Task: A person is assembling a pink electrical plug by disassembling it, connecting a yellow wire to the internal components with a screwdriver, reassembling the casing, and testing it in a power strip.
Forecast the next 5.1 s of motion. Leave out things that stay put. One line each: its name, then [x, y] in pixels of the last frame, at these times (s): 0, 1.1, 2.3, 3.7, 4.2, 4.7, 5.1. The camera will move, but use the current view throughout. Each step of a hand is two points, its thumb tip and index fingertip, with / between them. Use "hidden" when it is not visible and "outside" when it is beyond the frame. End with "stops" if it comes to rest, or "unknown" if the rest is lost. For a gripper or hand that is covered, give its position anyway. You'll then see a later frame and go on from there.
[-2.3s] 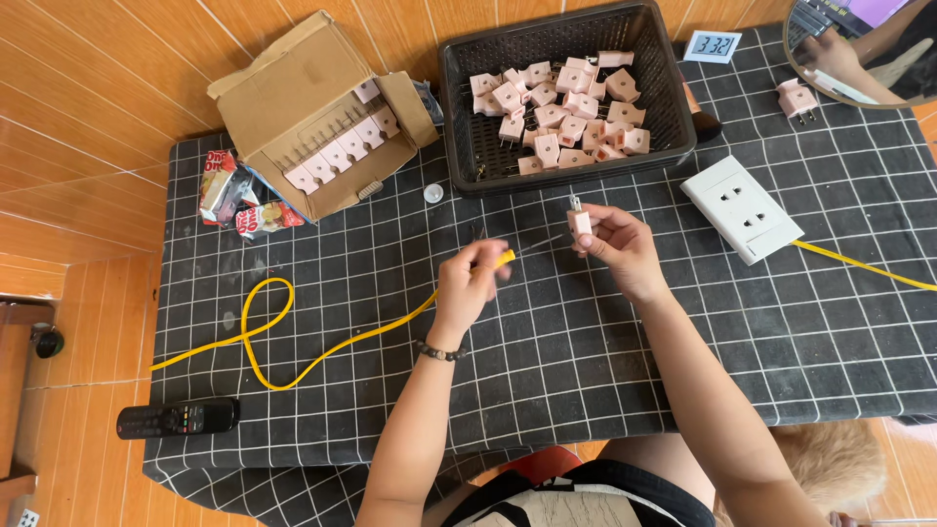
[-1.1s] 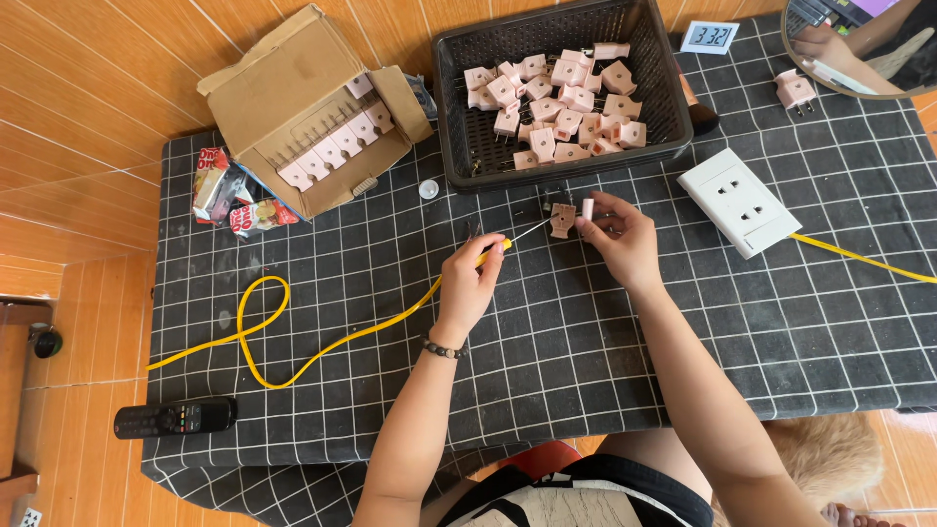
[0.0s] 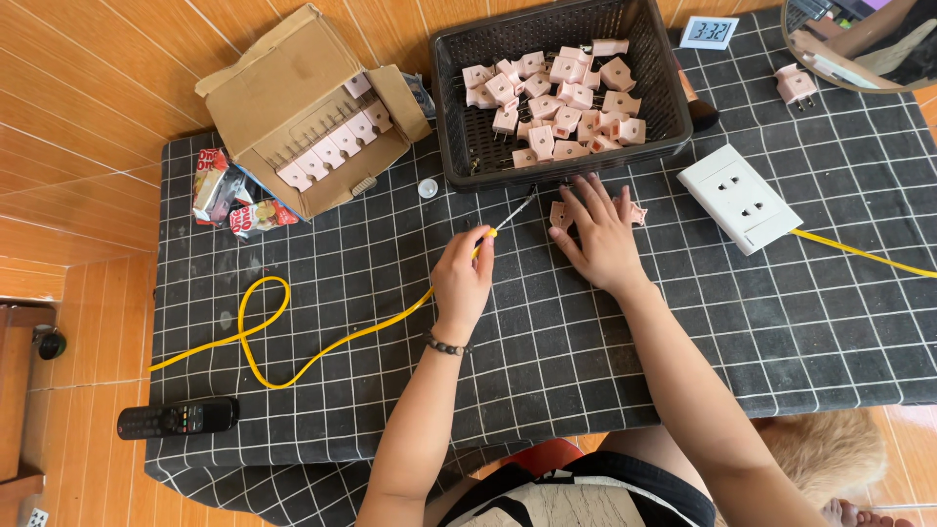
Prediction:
yellow-handled screwdriver: [490, 234] [494, 243] [505, 248] stops
small metal plug pin: hidden [607, 205] [591, 211] [576, 224] stops
left hand: [489, 240]/[487, 229] [494, 247]/[497, 235] [511, 254]/[508, 238] [508, 257]/[508, 240] [501, 256]/[511, 244] [499, 254]/[506, 238] [499, 251]/[504, 239]
right hand: [551, 229]/[562, 189] [583, 221]/[585, 213] [595, 210]/[590, 205] [588, 216]/[581, 212] [585, 218]/[582, 217] stops

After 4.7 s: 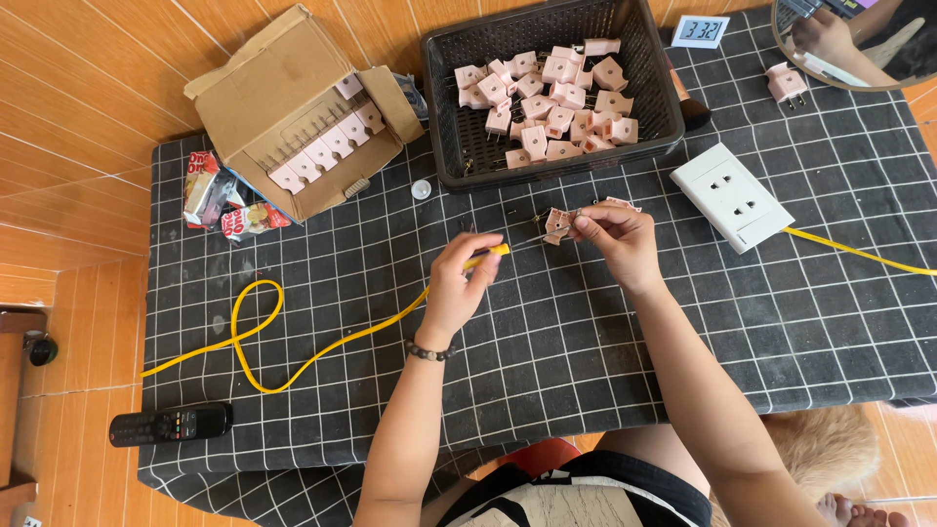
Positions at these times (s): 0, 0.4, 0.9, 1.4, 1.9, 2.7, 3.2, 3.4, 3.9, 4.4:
yellow-handled screwdriver: [501, 249] [501, 250] [494, 256] [493, 253] [492, 258] [531, 280] stops
yellow wire: [269, 391] [269, 391] [269, 391] [269, 391] [269, 391] [269, 391] [273, 392] [280, 390] [294, 380] [295, 380]
small metal plug pin: [574, 227] [573, 228] [567, 231] [568, 230] [567, 229] [575, 224] [574, 224] [553, 237] [536, 249] [529, 250]
left hand: [494, 254]/[501, 237] [494, 251]/[499, 239] [487, 249]/[493, 239] [505, 251]/[500, 232] [484, 245]/[494, 252] [533, 275]/[528, 263] [461, 257]/[458, 235] [471, 256]/[469, 240] [519, 260]/[521, 252] [517, 258]/[516, 254]
right hand: [577, 220]/[576, 217] [576, 221]/[575, 215] [570, 225]/[568, 219] [572, 221]/[571, 215] [574, 218]/[570, 215] [582, 213]/[580, 212] [576, 214]/[578, 212] [557, 229]/[560, 226] [545, 244]/[545, 239] [539, 255]/[541, 248]

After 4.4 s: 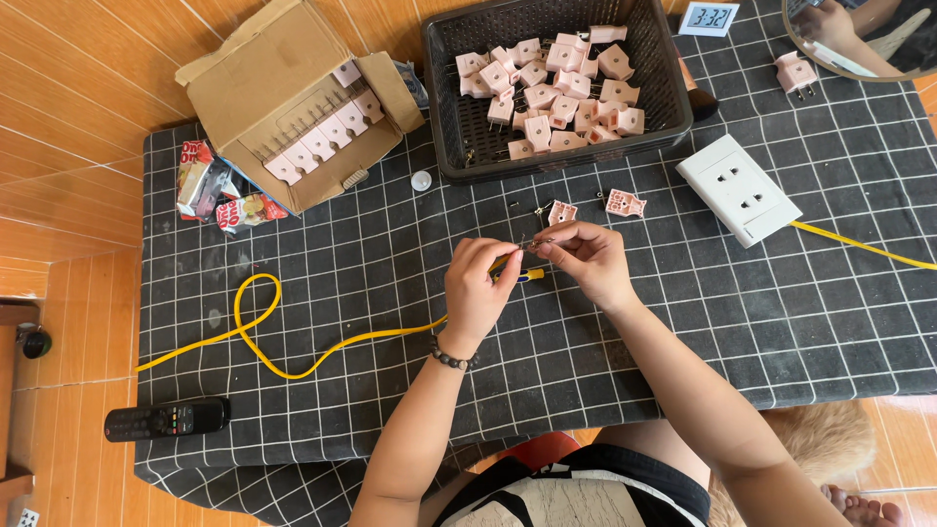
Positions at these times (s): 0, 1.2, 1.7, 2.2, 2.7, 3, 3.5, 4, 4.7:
small metal plug pin: [531, 243] [541, 250] [542, 256] [540, 263] [541, 257] [532, 257] [529, 263] [532, 256] [530, 250]
left hand: [519, 251]/[518, 247] [534, 264]/[532, 247] [535, 273]/[537, 249] [534, 274]/[535, 260] [533, 266]/[530, 258] [529, 265]/[526, 262] [531, 268]/[530, 265] [530, 267]/[531, 257] [528, 261]/[528, 250]
right hand: [541, 248]/[543, 241] [544, 247]/[546, 241] [548, 253]/[546, 246] [541, 261]/[553, 253] [542, 256]/[549, 248] [533, 265]/[538, 255] [537, 270]/[531, 274] [537, 262]/[533, 262] [534, 258]/[531, 254]

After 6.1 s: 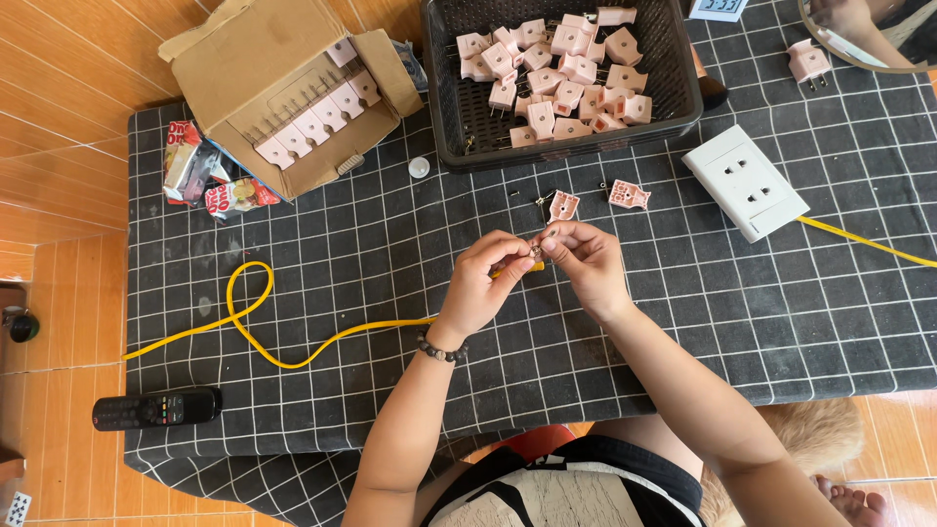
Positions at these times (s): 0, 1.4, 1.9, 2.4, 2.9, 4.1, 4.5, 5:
yellow-handled screwdriver: [536, 266] [536, 266] [536, 266] [534, 270] [463, 237] [464, 233] [463, 233] [472, 237]
small metal plug pin: [537, 247] [528, 250] [525, 239] [542, 216] [546, 213] [541, 225] stops
left hand: [532, 257]/[531, 257] [511, 240]/[517, 242] [507, 240]/[511, 238] [517, 280]/[518, 265] [445, 247]/[455, 226] [449, 228]/[452, 227] [449, 227]/[453, 222] [467, 238]/[474, 229]
right hand: [539, 236]/[538, 233] [533, 240]/[531, 235] [526, 244]/[524, 228] [550, 213]/[548, 204] [560, 209]/[556, 202] [546, 224]/[542, 217] [549, 225]/[543, 219] [555, 224]/[547, 221]

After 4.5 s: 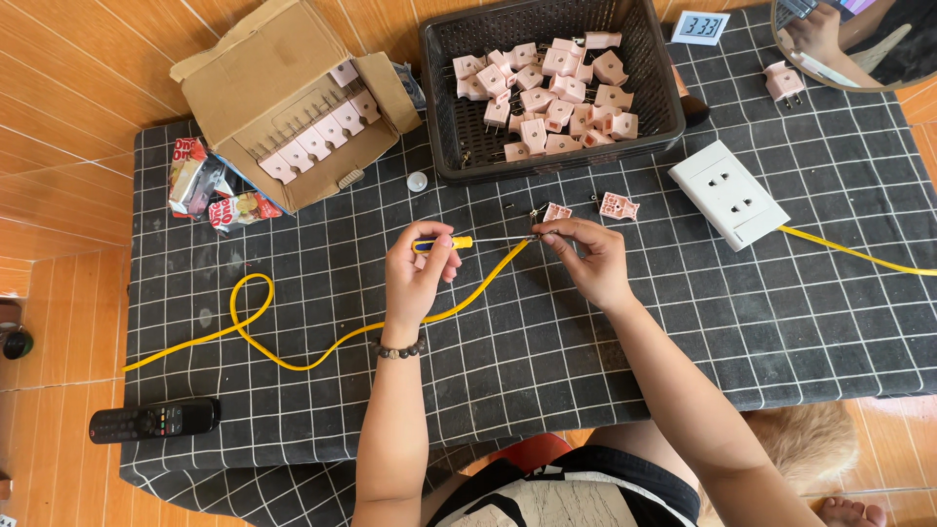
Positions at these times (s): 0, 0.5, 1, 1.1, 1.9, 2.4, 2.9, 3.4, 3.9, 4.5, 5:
yellow-handled screwdriver: [461, 243] [470, 247] [470, 250] [469, 254] [457, 248] [501, 274] [491, 273] [479, 258] [481, 257] [481, 257] [489, 247]
small metal plug pin: [534, 212] [534, 212] [534, 212] [534, 212] [534, 212] [534, 212] [539, 222] [544, 231] [554, 214] [554, 224] [562, 223]
left hand: [448, 237]/[451, 233] [465, 248]/[471, 240] [459, 248]/[464, 228] [459, 246]/[463, 231] [485, 255]/[478, 239] [513, 278]/[507, 266] [507, 277]/[503, 268] [497, 256]/[490, 243] [501, 254]/[497, 243] [498, 251]/[504, 223] [487, 258]/[496, 240]
right hand: [543, 235]/[537, 230] [549, 234]/[542, 231] [546, 234]/[542, 233] [547, 233]/[543, 232] [555, 224]/[549, 219] [553, 227]/[542, 204] [542, 237]/[548, 220] [553, 236]/[551, 229] [565, 216]/[561, 213] [563, 219]/[559, 214] [572, 213]/[567, 209]

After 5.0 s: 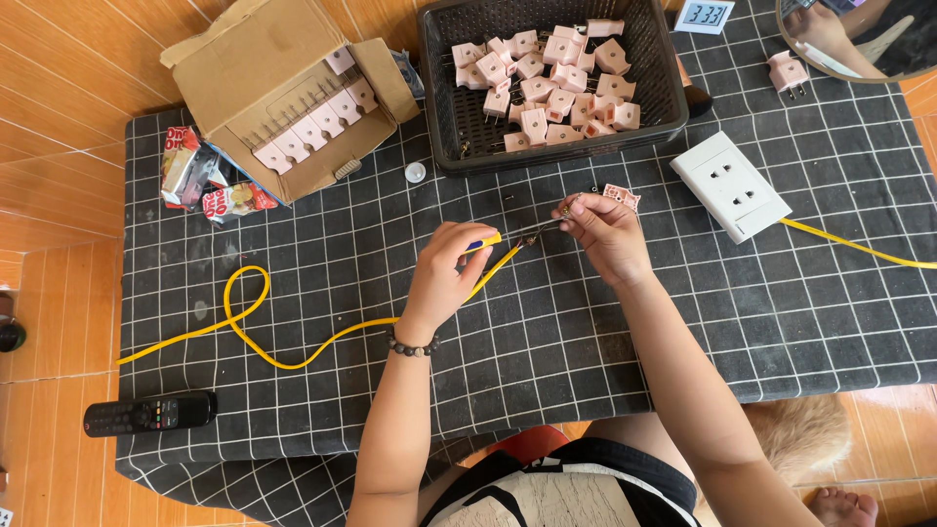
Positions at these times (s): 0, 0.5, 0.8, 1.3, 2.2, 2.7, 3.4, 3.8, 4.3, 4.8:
yellow-handled screwdriver: [490, 240] [489, 239] [490, 241] [487, 244] [458, 238] stops
small metal plug pin: [529, 242] [529, 242] [529, 242] [529, 242] [533, 246] [547, 249] [550, 252] [551, 253] [544, 259] [541, 259]
small metal plug pin: [565, 215] [563, 218] [564, 219] [559, 219] [562, 214] [556, 221] [548, 235] [548, 240] [549, 247] [542, 248]
left hand: [488, 251]/[498, 233] [482, 245]/[497, 230] [493, 247]/[494, 225] [478, 235]/[487, 240] [508, 263]/[512, 242] [528, 262]/[538, 243] [526, 260]/[541, 245] [521, 260]/[540, 250] [510, 260]/[532, 252] [525, 258]/[531, 248]
right hand: [574, 205]/[570, 201] [570, 210]/[570, 209] [570, 210]/[570, 207] [564, 212]/[566, 209] [570, 206]/[569, 205] [562, 211]/[561, 210] [553, 232]/[548, 227] [553, 239]/[546, 233] [554, 247]/[547, 240] [544, 250]/[543, 240]

